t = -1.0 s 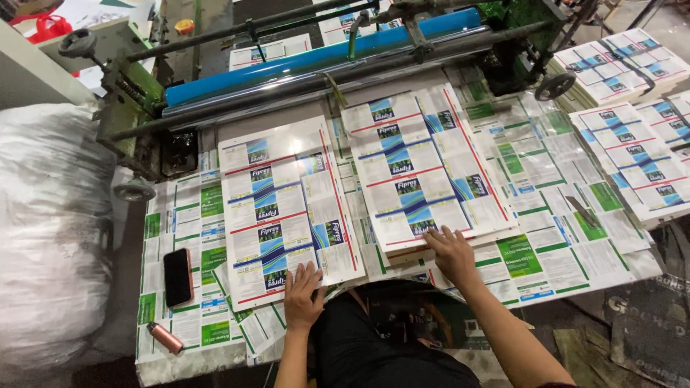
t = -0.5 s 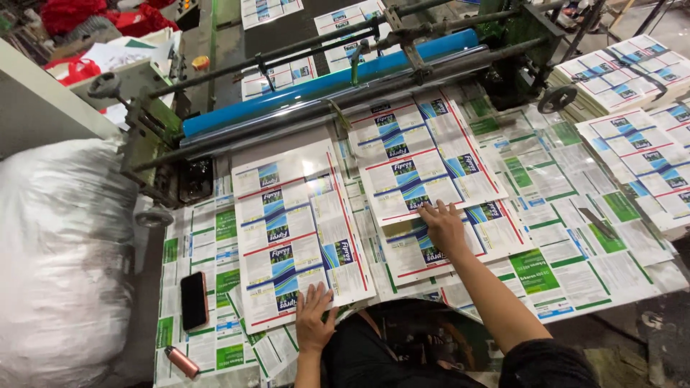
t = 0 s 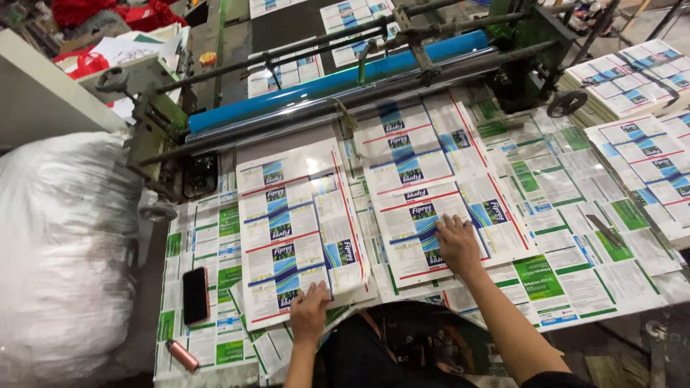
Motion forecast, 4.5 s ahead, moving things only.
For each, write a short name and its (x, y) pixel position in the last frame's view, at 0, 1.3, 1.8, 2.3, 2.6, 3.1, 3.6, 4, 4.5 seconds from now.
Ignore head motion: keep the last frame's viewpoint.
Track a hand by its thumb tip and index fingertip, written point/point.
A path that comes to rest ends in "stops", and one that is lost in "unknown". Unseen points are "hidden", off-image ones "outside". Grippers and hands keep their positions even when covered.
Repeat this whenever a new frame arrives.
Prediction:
printed packaging sheet: (299, 226) (289, 179) (285, 147) (285, 147) (285, 147) (285, 147) (285, 147) hidden hidden
printed packaging sheet: (444, 210) (444, 210) (444, 210) (418, 193) (426, 183) (430, 176) (430, 173) (424, 152) (413, 136)
left hand: (325, 295)/(326, 289) (325, 240)/(321, 229) (336, 311)/(327, 292) (333, 305)/(328, 291) (334, 303)/(329, 290) (332, 303)/(328, 290) (328, 301)/(328, 289) (328, 301)/(328, 287) (318, 291)/(317, 289)
right hand: (438, 233)/(436, 219) (453, 290)/(456, 264) (451, 278)/(446, 257) (453, 256)/(456, 258) (452, 248)/(449, 247) (448, 243)/(449, 239) (454, 258)/(438, 246) (439, 223)/(426, 211) (441, 213)/(438, 200)

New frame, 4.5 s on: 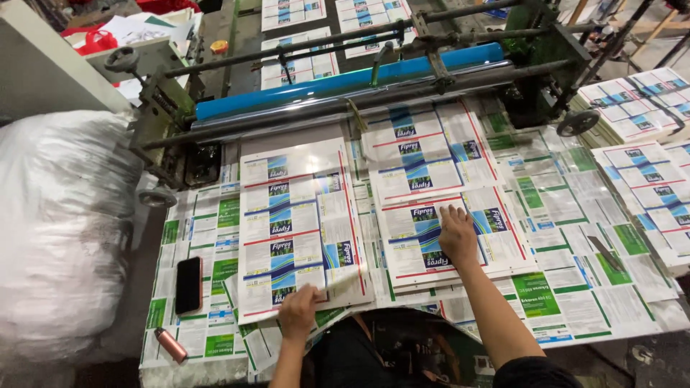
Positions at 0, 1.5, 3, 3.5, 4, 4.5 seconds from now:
printed packaging sheet: (299, 226) (296, 174) (300, 62) stops
printed packaging sheet: (447, 221) (447, 221) (445, 210) (445, 199) (439, 169) (431, 147)
left hand: (315, 290)/(314, 288) (315, 237)/(318, 225) (325, 304)/(319, 286) stops
right hand: (444, 219)/(443, 206) (443, 218)/(443, 209) (442, 279)/(450, 278) (459, 276)/(446, 267) (451, 248)/(435, 234) (442, 221)/(429, 206)

